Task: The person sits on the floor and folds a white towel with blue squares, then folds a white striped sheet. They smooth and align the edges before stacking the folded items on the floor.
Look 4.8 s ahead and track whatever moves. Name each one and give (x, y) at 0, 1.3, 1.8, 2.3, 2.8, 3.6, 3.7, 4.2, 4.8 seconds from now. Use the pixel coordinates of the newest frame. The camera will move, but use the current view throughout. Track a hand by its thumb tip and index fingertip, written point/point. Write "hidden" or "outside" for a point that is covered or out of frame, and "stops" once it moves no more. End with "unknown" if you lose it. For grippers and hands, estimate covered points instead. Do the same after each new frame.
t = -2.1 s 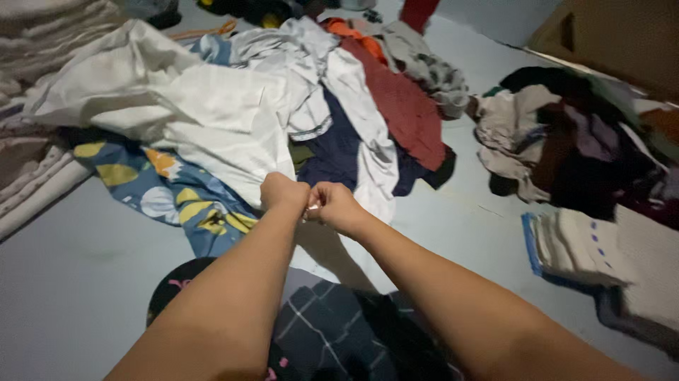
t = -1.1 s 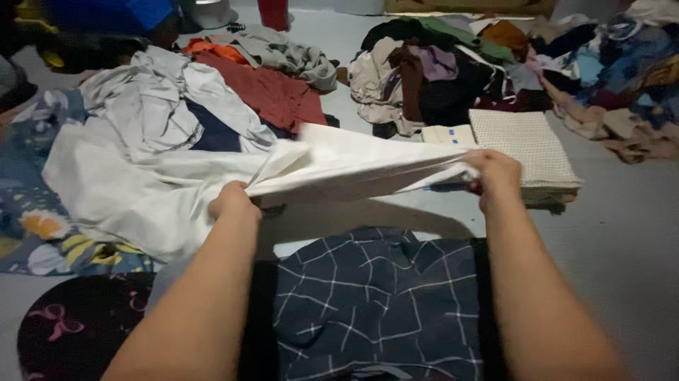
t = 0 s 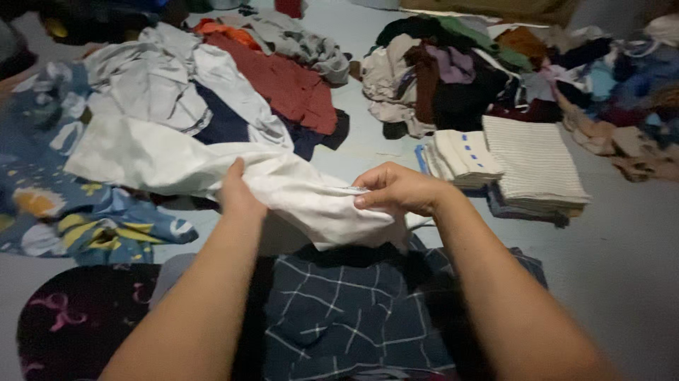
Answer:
white striped sheet: (260, 182) (316, 193) (329, 190) (343, 199) (364, 198) (368, 194) (368, 190) (386, 168) (373, 122)
left hand: (241, 158)/(259, 153) (133, 146)/(115, 142) (338, 148)/(334, 137) (364, 153)/(366, 141) (364, 142)/(370, 127) (373, 133)/(379, 113) (371, 131)/(381, 105) (330, 101)/(336, 87) outside
right hand: (359, 206)/(350, 202) (558, 136)/(557, 128) (403, 135)/(403, 129) (378, 161)/(387, 144) (406, 165)/(400, 138) (406, 140)/(403, 118) (415, 131)/(412, 115) (451, 77)/(447, 68) outside

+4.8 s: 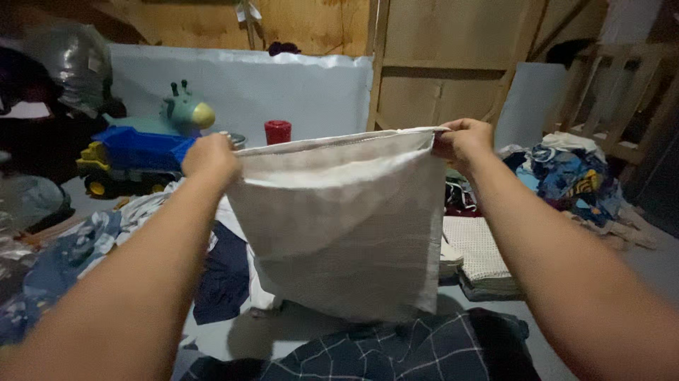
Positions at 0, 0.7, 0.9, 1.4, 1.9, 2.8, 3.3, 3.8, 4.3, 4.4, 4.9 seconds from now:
white striped sheet: (342, 228) (334, 200) (331, 207) (329, 208) (338, 231) (344, 260) stops
left hand: (233, 160)/(232, 149) (208, 91)/(204, 86) (197, 85)/(208, 93) (190, 95)/(196, 101) (319, 136)/(305, 105) (331, 186)/(330, 166) (327, 179)/(326, 159) (336, 187)/(340, 168) (335, 191)/(332, 190) (334, 185)/(331, 192) (340, 173)/(336, 178)
right hand: (441, 136)/(443, 131) (458, 98)/(457, 88) (454, 99)/(449, 96) (451, 109)/(449, 102) (380, 130)/(372, 122) (350, 185)/(353, 179) (345, 184)/(345, 178) (344, 184)/(346, 179) (348, 182)/(345, 177) (348, 180)/(346, 176) (344, 185)/(341, 181)

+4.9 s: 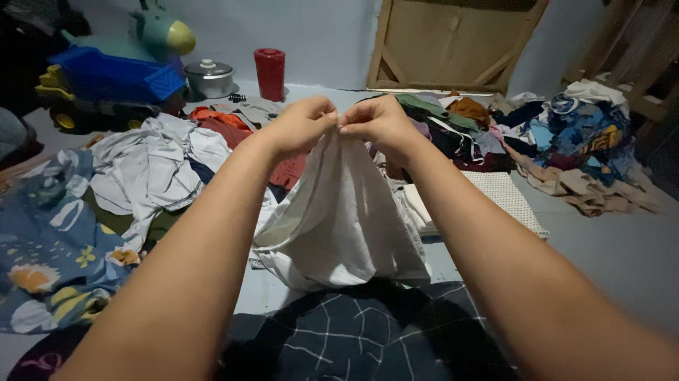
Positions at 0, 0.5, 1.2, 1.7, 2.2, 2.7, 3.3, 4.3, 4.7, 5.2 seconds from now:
white striped sheet: (339, 217) (331, 207) (305, 189) (302, 170) (318, 161) (316, 186) (307, 209) (323, 241) (321, 239) (319, 236)
left hand: (342, 118)/(337, 124) (324, 92)/(320, 82) (213, 49)/(207, 45) (154, 62)/(150, 64) (141, 63)/(138, 64) (134, 93)/(133, 93) (127, 143)/(125, 135) (332, 182)/(335, 153) (336, 171)/(331, 163) (326, 150)/(328, 158)
right hand: (346, 132)/(343, 127) (335, 146)/(332, 139) (389, 223)/(386, 215) (445, 167)/(440, 159) (469, 113)/(467, 103) (461, 119)/(466, 102) (439, 132)/(440, 114) (336, 163)/(344, 156) (344, 158)/(346, 150) (346, 173)/(346, 166)

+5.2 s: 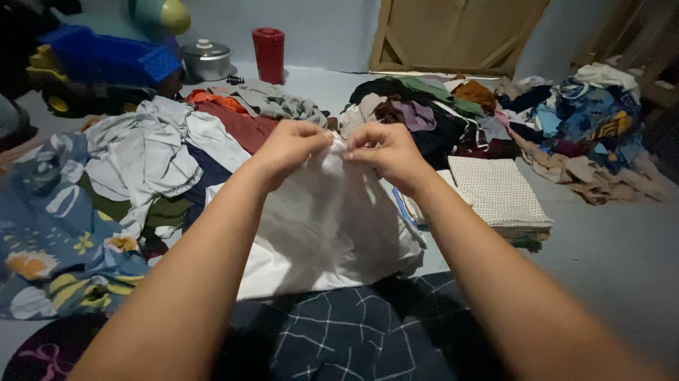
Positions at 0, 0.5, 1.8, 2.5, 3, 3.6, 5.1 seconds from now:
white striped sheet: (321, 224) (323, 223) (323, 223) (295, 201) (276, 169) (310, 147) (322, 193)
left hand: (330, 136)/(332, 145) (336, 137)/(335, 143) (347, 142)/(341, 138) (244, 77)/(243, 78) (155, 34)/(154, 40) (171, 12)/outside (214, 149)/(220, 131)
right hand: (350, 160)/(351, 153) (347, 154)/(347, 147) (349, 142)/(351, 133) (368, 217)/(372, 207) (427, 176)/(433, 170) (488, 77)/(487, 63) (444, 124)/(446, 109)

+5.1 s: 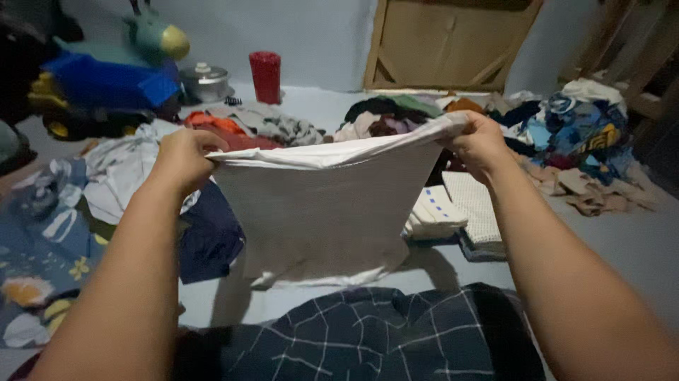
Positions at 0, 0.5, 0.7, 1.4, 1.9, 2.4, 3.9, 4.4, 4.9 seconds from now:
white striped sheet: (324, 206) (326, 219) (327, 221) (328, 262) (336, 250) (324, 224) (320, 230) (323, 215) (321, 218)
left hand: (215, 165)/(222, 146) (219, 199)/(223, 189) (219, 197)/(228, 200) (258, 277)/(253, 270) (254, 253)/(259, 249) (217, 170)/(225, 170) (198, 183)/(188, 149) (191, 165)/(189, 133) (199, 170)/(198, 146)
right hand: (443, 137)/(444, 122) (445, 170)/(442, 169) (438, 180)/(428, 175) (403, 239)/(413, 224) (415, 213)/(416, 211) (438, 154)/(433, 153) (447, 162)/(440, 159) (460, 146)/(453, 139) (453, 162)/(446, 148)

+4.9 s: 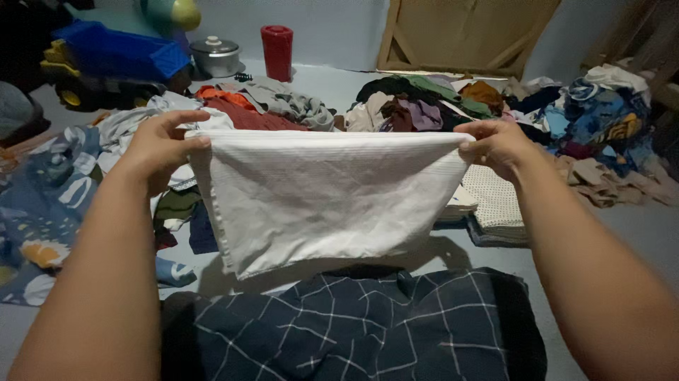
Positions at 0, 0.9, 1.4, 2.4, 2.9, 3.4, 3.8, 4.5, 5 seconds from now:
white striped sheet: (329, 197) (327, 206) (333, 133) (333, 247) (335, 258) (334, 257) (336, 255) stops
left hand: (210, 144)/(209, 120) (217, 144)/(221, 135) (222, 111)/(222, 102) (258, 256)/(240, 239) (267, 226)/(262, 227) (267, 244)/(264, 249) (264, 245)/(261, 254) (253, 260)/(242, 254) (265, 257)/(268, 230)
right hand: (464, 146)/(458, 131) (452, 148)/(451, 144) (464, 125)/(464, 121) (408, 248)/(410, 245) (403, 229)/(411, 230) (403, 235)/(410, 247) (411, 238)/(421, 249) (414, 256)/(429, 245) (344, 252)/(340, 231)

